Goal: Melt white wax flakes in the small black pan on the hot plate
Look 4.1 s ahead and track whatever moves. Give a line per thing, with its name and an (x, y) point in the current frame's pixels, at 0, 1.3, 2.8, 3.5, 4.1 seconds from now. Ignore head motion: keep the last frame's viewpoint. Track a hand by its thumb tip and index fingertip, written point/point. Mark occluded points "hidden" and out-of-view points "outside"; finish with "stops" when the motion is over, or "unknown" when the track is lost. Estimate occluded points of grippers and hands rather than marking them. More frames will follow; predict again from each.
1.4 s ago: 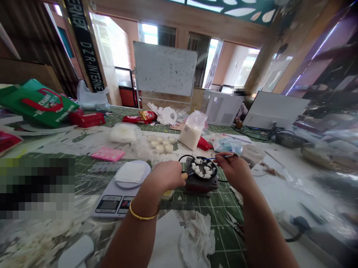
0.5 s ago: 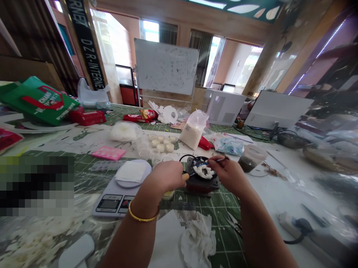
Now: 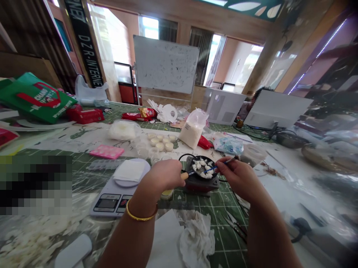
thin blue stirring spatula: (220, 165) (222, 158) (223, 161) (219, 161) (219, 162)
right hand: (217, 162)/(215, 169) (224, 156)/(220, 159) (222, 160)/(218, 166) (217, 161)/(216, 169) (218, 162)/(215, 167)

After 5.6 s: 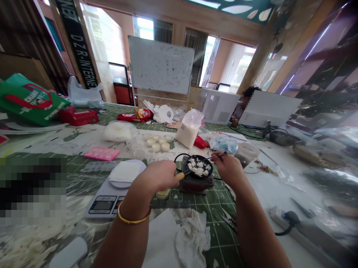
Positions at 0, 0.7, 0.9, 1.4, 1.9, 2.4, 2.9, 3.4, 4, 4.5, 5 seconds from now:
thin blue stirring spatula: (214, 156) (205, 157) (202, 158) (202, 158) (216, 160) (214, 162) (211, 162) (211, 163) (209, 164) (214, 161) (213, 158)
right hand: (214, 156)/(212, 159) (205, 157)/(202, 156) (204, 159)/(200, 159) (203, 158)/(200, 158) (217, 158)/(215, 162) (215, 162)/(213, 168) (212, 161)/(211, 167) (209, 162)/(209, 167) (208, 163)/(209, 165) (212, 160)/(211, 167) (212, 156)/(210, 161)

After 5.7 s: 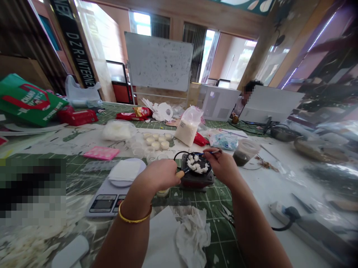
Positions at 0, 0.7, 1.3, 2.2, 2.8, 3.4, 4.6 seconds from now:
thin blue stirring spatula: (207, 153) (203, 158) (209, 159) (207, 154) (214, 153) (215, 159) (213, 159)
right hand: (208, 154)/(205, 154) (204, 158)/(202, 162) (213, 159)/(211, 165) (208, 154)/(205, 154) (212, 153)/(209, 152) (214, 156)/(212, 162) (212, 157)/(210, 165)

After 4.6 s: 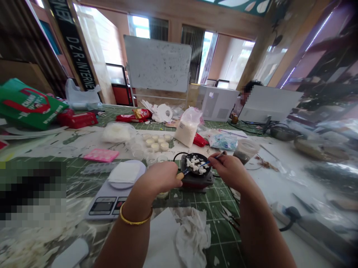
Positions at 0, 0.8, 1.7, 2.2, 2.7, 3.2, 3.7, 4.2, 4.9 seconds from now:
thin blue stirring spatula: (211, 160) (211, 160) (205, 156) (217, 157) (214, 161) (201, 164) (201, 158) (200, 159) (211, 154)
left hand: (180, 184)/(172, 184) (183, 182)/(173, 183) (180, 183)/(171, 183) (179, 185)/(172, 184) (179, 184)/(171, 184) (179, 185)/(172, 184) (181, 184)/(172, 183) (184, 182)/(173, 183) (179, 170)/(169, 176)
right hand: (210, 158)/(209, 165) (210, 158)/(209, 164) (206, 157)/(203, 157) (217, 155)/(215, 160) (213, 159)/(211, 166) (204, 162)/(202, 168) (201, 158)/(199, 158) (200, 158)/(198, 160) (210, 153)/(208, 155)

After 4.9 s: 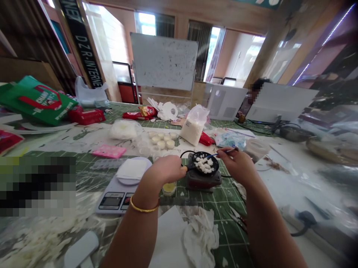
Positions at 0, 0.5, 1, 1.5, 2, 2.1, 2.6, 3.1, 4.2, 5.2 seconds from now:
thin blue stirring spatula: (221, 153) (216, 152) (220, 155) (219, 157) (219, 158) (224, 157) (219, 157) (216, 159) (217, 158) (220, 156)
right hand: (220, 152)/(217, 154) (215, 151)/(212, 152) (222, 152)/(218, 155) (221, 155)/(220, 162) (221, 157)/(219, 162) (222, 157)/(220, 162) (220, 157)/(217, 161) (218, 158)/(216, 161) (220, 157)/(217, 161) (220, 154)/(217, 157)

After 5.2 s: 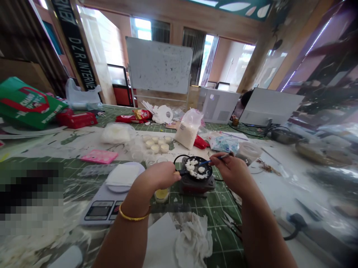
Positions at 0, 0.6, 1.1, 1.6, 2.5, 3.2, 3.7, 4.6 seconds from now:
thin blue stirring spatula: (213, 161) (202, 162) (214, 164) (212, 165) (214, 165) (215, 163) stops
right hand: (212, 159)/(209, 162) (201, 162)/(199, 165) (209, 161)/(206, 167) (212, 163)/(211, 171) (212, 164)/(210, 172) (214, 161)/(212, 167) stops

